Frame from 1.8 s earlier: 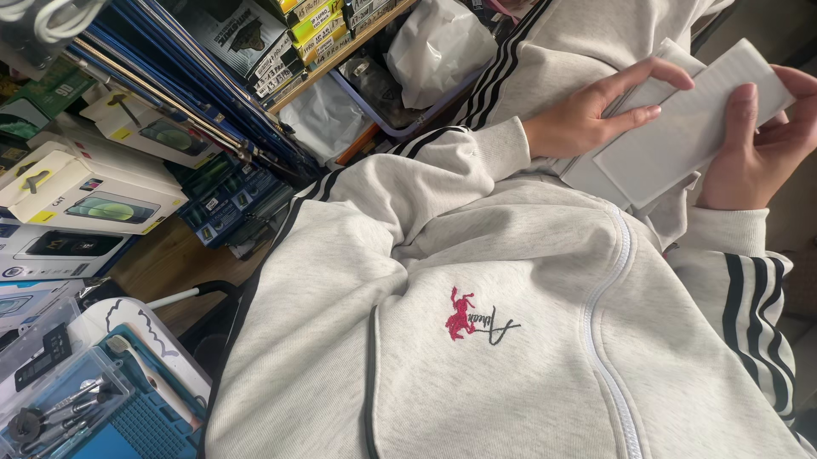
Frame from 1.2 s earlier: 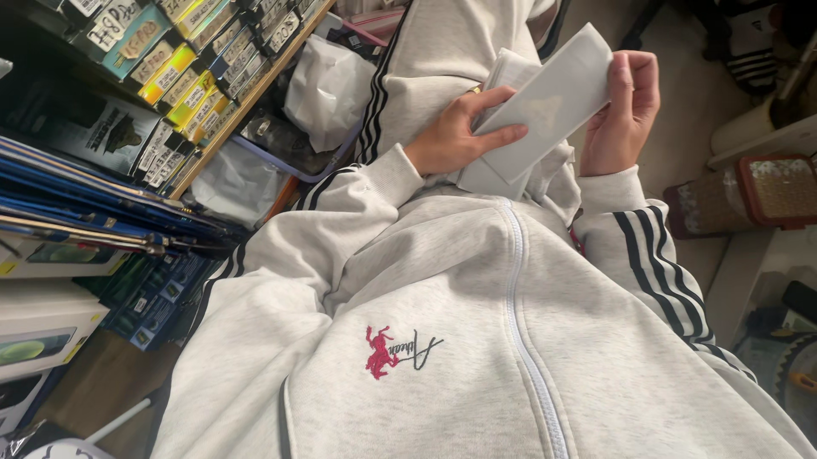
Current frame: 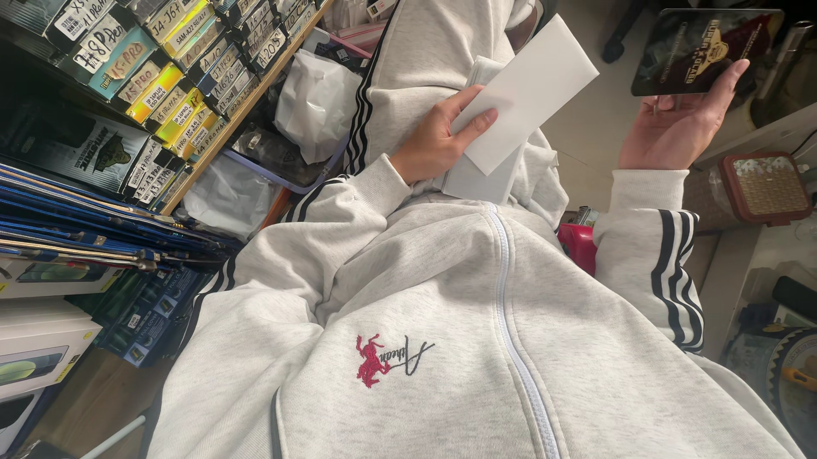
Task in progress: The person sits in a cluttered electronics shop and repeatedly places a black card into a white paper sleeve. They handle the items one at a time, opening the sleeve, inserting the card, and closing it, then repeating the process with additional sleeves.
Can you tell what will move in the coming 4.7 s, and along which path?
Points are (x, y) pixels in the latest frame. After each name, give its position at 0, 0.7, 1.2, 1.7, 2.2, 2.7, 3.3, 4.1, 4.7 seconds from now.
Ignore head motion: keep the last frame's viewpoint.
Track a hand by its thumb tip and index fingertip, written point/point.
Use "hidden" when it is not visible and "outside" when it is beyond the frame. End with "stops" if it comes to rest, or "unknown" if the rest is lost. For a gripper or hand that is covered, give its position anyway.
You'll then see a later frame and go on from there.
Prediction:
stack of white sleeves: (481, 159) (486, 172) stops
white paper sleeve: (525, 96) (507, 126) (500, 124) (502, 129) stops
black card with gold print: (706, 52) (548, 81) (554, 73) (551, 78) (553, 75) (553, 76) (544, 78) (546, 74) (552, 77)
right hand: (740, 70)/(713, 58) (583, 70)/(612, 21) (528, 115)/(518, 70) (558, 89)/(575, 41) (545, 96)/(552, 50) (524, 116)/(527, 62) (571, 81)/(602, 36) (566, 84)/(582, 46) (509, 129)/(498, 88)

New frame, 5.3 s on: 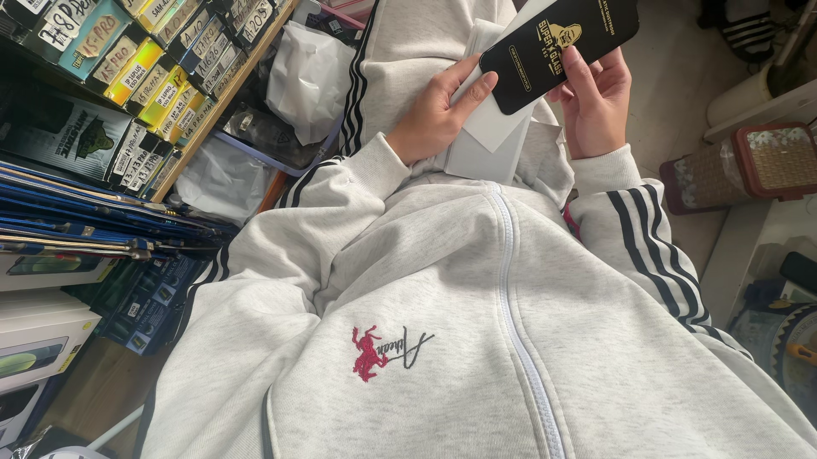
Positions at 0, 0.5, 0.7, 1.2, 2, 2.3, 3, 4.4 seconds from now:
stack of white sleeves: (485, 156) (466, 109) (465, 104) (468, 98) (466, 92) (474, 84) (474, 87) (499, 99)
white paper sleeve: (500, 107) (482, 113) (500, 106) (504, 110) (506, 106) (512, 108) (508, 111) (549, 107)
black card with gold print: (558, 46) (541, 67) (620, 24) (617, 15) (601, 18) (581, 28) (559, 35) hidden
left hand: (491, 82)/(507, 70) (486, 79)/(504, 90) (490, 84)/(502, 93) (496, 89)/(505, 83) (497, 90)/(501, 100) (499, 93)/(502, 103) (498, 89)/(505, 96) (500, 90)/(515, 85)
right hand: (575, 49)/(576, 35) (561, 64)/(561, 49) (642, 30)/(645, 20) (634, 28)/outside (631, 19)/(641, 6) (608, 30)/(617, 5) (544, 75)/(609, 2) (593, 85)/(603, 85)

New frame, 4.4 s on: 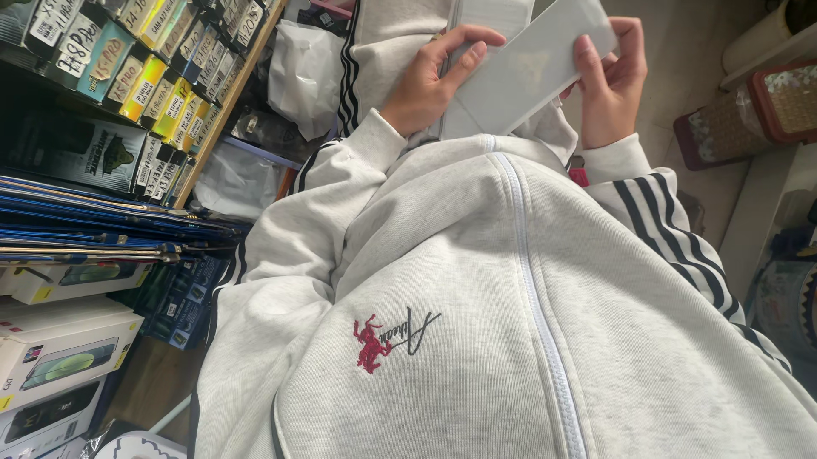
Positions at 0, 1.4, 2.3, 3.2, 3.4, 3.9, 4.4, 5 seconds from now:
stack of white sleeves: (483, 64) (509, 95) (473, 70) (474, 61) (472, 54) (465, 74) (466, 78) (470, 93)
white paper sleeve: (536, 66) (618, 250) hidden hidden hidden hidden hidden hidden
white paper sleeve: hidden (513, 94) (501, 70) (510, 59) (516, 58) (509, 48) (485, 85) (476, 79)
black card with gold print: hidden hidden hidden hidden outside outside (539, 13) outside
left hand: (481, 54)/(498, 47) (510, 76)/(521, 62) (493, 63)/(497, 34) (497, 78)/(496, 55) (495, 77)/(491, 70) (479, 56)/(487, 49) (475, 52)/(486, 44) (464, 36)/(478, 34)
right hand: (581, 37)/(593, 36) (613, 256)/(618, 256) outside outside outside outside outside (498, 49)/(479, 5)

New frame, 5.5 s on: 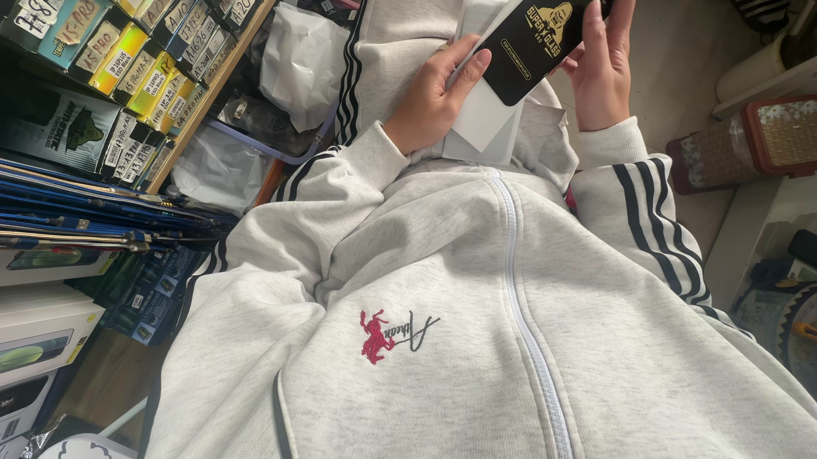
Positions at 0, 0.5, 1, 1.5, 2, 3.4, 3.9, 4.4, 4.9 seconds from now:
black card with gold print: (546, 31) (543, 34) (534, 28) (541, 27) (540, 32) (540, 34) (528, 30) stops
left hand: (484, 61)/(489, 44) (485, 62)/(494, 59) (480, 55)/(490, 56) (473, 50)/(491, 57) (474, 52)/(490, 58) (477, 55)/(491, 54) (470, 49)/(489, 51) stops
right hand: (592, 14)/outside (561, 41)/(536, 11) (533, 62)/(516, 21) (518, 85)/(493, 100) (610, 20)/outside (517, 79)/(496, 47) (557, 39)/(548, 5) (557, 39)/(544, 11) (511, 87)/(503, 36)

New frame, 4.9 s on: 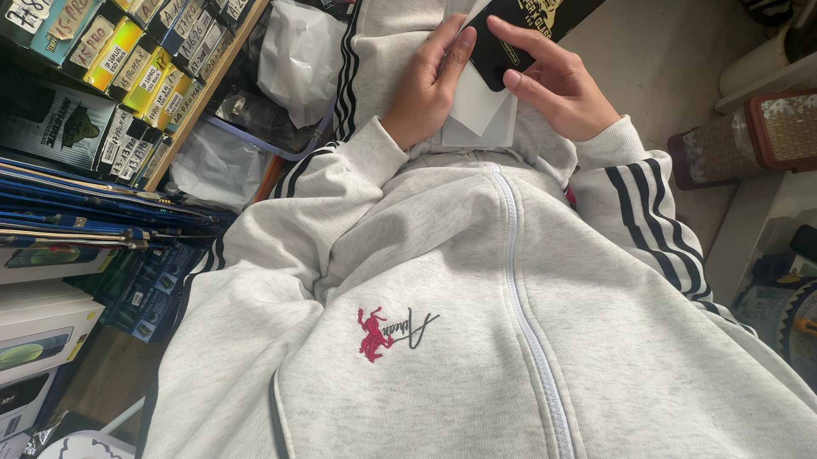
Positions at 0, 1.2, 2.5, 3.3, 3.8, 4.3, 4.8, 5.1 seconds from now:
stack of white sleeves: (481, 115) (482, 115) (484, 112) (472, 85) (467, 74) (466, 76) (474, 69) (475, 67)
white paper sleeve: (486, 93) (487, 93) (490, 89) (482, 87) (502, 88) (502, 86) (505, 96) (505, 96)
black card with gold print: (531, 19) (533, 19) (531, 18) (527, 48) (614, 13) (595, 16) (610, 17) (601, 18)
left hand: (469, 39)/(491, 37) (470, 41)/(490, 31) (473, 39)/(490, 35) (483, 49)/(496, 45) (494, 63)/(496, 63) (497, 70)/(502, 69) (502, 78)/(505, 77) (502, 81)/(502, 79)
right hand: (510, 78)/(502, 25) (503, 82)/(495, 23) (576, 7)/outside (543, 44)/(530, 34) (643, 1)/outside (614, 6)/outside (625, 14)/outside (600, 15)/(613, 6)

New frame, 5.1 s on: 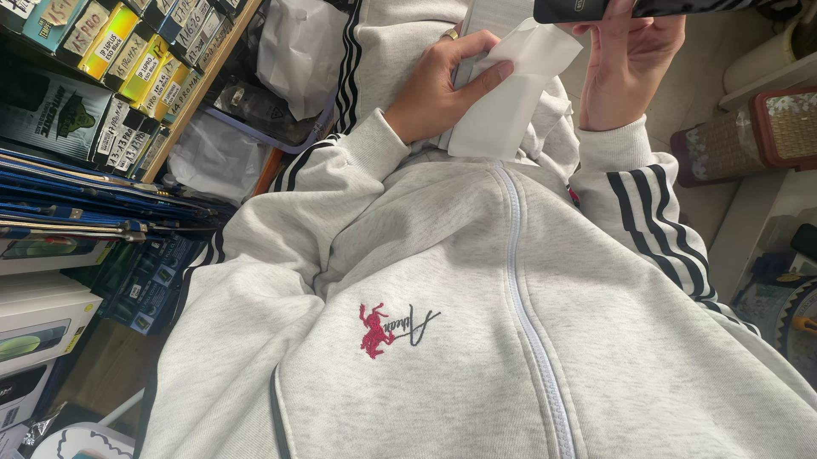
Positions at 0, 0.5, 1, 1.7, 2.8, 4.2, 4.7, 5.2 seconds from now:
stack of white sleeves: (481, 57) (476, 58) (473, 58) (473, 58) (479, 55) (468, 69) stops
white paper sleeve: (512, 88) (511, 83) (515, 80) (515, 80) (518, 81) (524, 73) (515, 75) (513, 76)
black card with gold print: (613, 6) (610, 6) (600, 11) (600, 13) (594, 16) hidden (603, 10) (595, 14)
left hand: (509, 72)/(509, 70) (505, 65)/(512, 56) (501, 57)/(509, 53) (498, 54)/(510, 58) (502, 58)/(515, 62) (500, 58)/(510, 62) (501, 64)/(512, 51) (500, 58)/(512, 63)
right hand: (612, 3)/outside outside (619, 0)/(620, 19) (624, 13)/outside (608, 6)/(609, 9) (596, 4)/outside (575, 12)/outside (574, 30)/outside

